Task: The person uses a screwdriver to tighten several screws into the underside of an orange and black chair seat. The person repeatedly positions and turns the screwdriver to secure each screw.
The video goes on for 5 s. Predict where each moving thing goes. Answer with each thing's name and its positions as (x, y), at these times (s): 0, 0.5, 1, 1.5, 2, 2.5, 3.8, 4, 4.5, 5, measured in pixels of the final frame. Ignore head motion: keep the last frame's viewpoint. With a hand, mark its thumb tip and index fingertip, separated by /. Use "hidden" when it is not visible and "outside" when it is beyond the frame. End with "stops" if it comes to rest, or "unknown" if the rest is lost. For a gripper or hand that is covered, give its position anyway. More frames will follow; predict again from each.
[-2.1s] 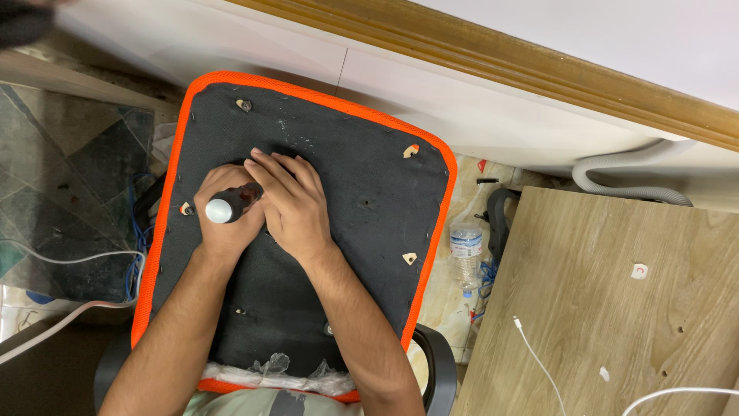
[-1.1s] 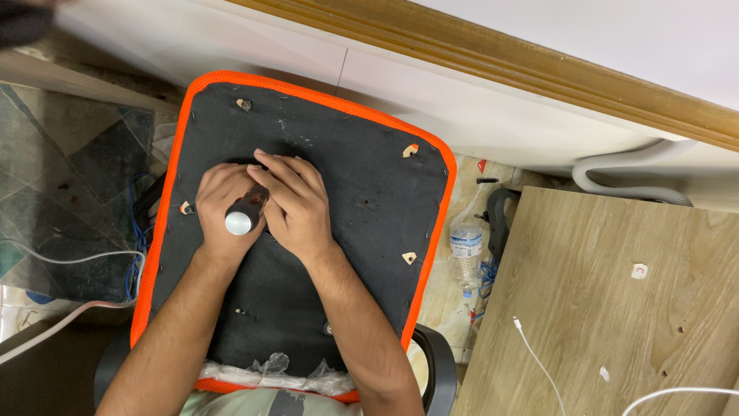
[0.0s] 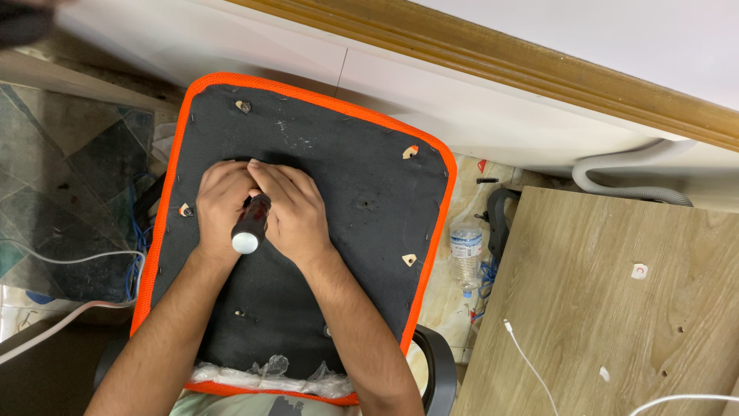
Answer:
red and black screwdriver: (252, 222) (244, 199) (242, 195) (250, 189) (242, 185) (247, 180) (316, 193) (329, 179) stops
right hand: (254, 187)/(251, 166) (263, 184)/(266, 176) (265, 185)/(261, 172) (266, 181)/(266, 168) (263, 181)/(259, 165) (265, 179)/(268, 171) (281, 186)/(282, 171) (285, 184)/(288, 170) (284, 192)/(289, 180) (280, 191)/(285, 180)

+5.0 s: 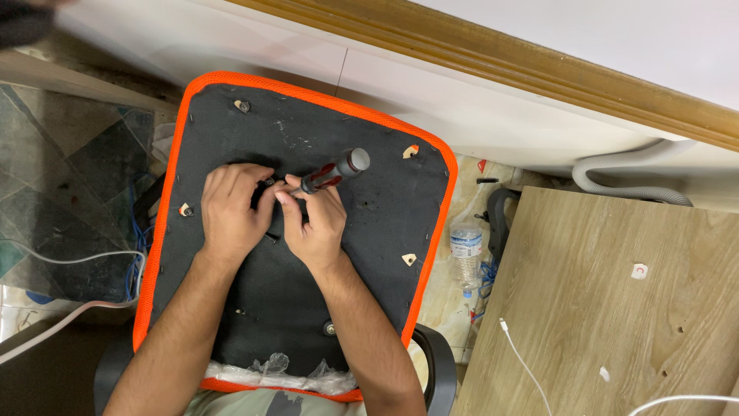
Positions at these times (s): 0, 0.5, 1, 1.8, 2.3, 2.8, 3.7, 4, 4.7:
red and black screwdriver: (326, 176) (325, 167) (313, 169) (462, 223) (412, 208) (401, 230) (438, 225) (449, 226) (460, 231)
small black screw: (269, 181) (269, 180) (269, 181) hidden hidden hidden hidden hidden (383, 209)
left hand: (277, 185)/(270, 172) (276, 189)/(266, 163) (274, 188)/(266, 164) (259, 188)/(255, 184) (319, 223)/(327, 217) (317, 222)/(318, 217) (361, 218)/(364, 209) (371, 208)/(372, 200) (381, 214)/(372, 211)
right hand: (281, 191)/(286, 179) (280, 189)/(286, 176) (273, 190)/(279, 177) (396, 201)/(399, 194) (375, 206)/(373, 206) (367, 210)/(369, 212) (382, 206)/(385, 209) (389, 204)/(395, 206) (398, 203)/(401, 208)

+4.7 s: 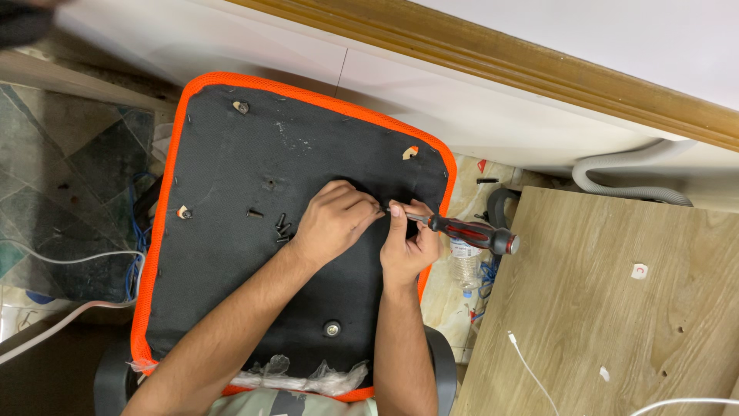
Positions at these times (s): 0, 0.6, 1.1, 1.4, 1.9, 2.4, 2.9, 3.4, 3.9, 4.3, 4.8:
red and black screwdriver: (460, 230) (471, 220) (455, 228) (423, 239) (435, 245) (430, 243) (415, 237) (404, 226) (407, 233) (402, 231) (395, 234)
small black screw: (382, 209) (374, 198) (369, 202) (366, 204) (365, 201) (369, 206) hidden hidden hidden hidden hidden
left hand: (380, 213)/(371, 211) (374, 202)/(367, 196) (364, 210)/(363, 208) (365, 205)/(365, 192) (365, 204)/(360, 185) (364, 206)/(364, 204) (365, 207)/(365, 200) (366, 208)/(366, 200) stops
right hand: (397, 203)/(400, 208) (404, 201)/(408, 207) (392, 205)/(396, 207) (376, 206)/(379, 205) (383, 207)/(387, 206) (378, 208)/(382, 207) (373, 206)/(376, 208) (365, 203)/(376, 205) (373, 207)/(375, 201) stops

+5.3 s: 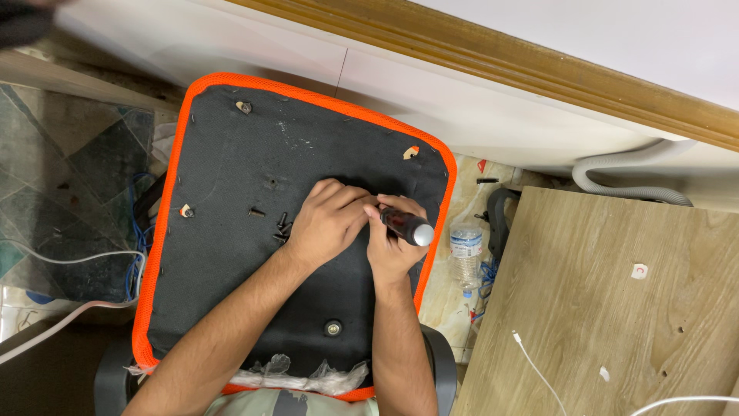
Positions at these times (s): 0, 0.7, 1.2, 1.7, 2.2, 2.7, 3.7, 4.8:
red and black screwdriver: (402, 224) (398, 229) (409, 231) (396, 237) (403, 232) (387, 233) (388, 226) (381, 221)

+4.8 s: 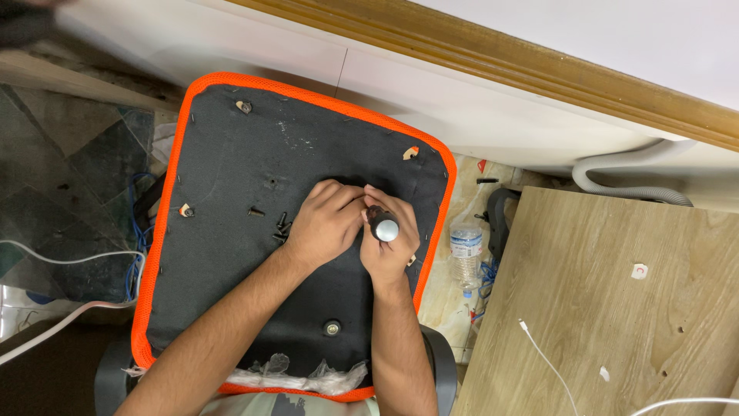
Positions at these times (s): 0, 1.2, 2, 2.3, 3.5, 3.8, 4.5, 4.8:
red and black screwdriver: (381, 222) (400, 228) (385, 221) (381, 222) (400, 235) (392, 234) (383, 227) (380, 233)
right hand: (362, 208)/(368, 200) (368, 209)/(375, 205) (362, 206)/(371, 202) (359, 205)/(369, 203) (365, 216)/(384, 196) (366, 225)/(376, 203) (353, 209)/(368, 198) (359, 218)/(368, 195)

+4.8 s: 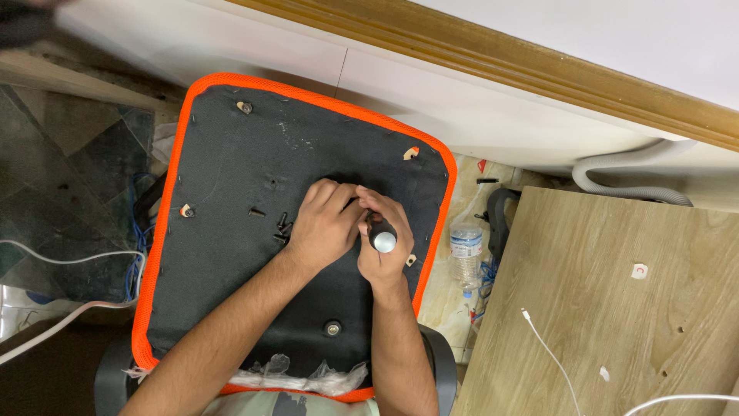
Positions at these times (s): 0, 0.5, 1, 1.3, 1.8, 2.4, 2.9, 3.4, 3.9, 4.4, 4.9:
red and black screwdriver: (381, 233) (398, 234) (387, 232) (396, 240) (386, 244) (402, 229) (406, 234) (402, 224) (404, 223) (418, 226) (420, 214)
right hand: (359, 218)/(368, 196) (372, 226)/(383, 198) (358, 212)/(381, 207) (370, 227)/(384, 202) (355, 230)/(375, 208) (397, 229)/(386, 209) (397, 217)/(382, 222) (389, 210)/(380, 217) (389, 213)/(382, 211) (411, 210)/(396, 216) (432, 228)/(417, 190)

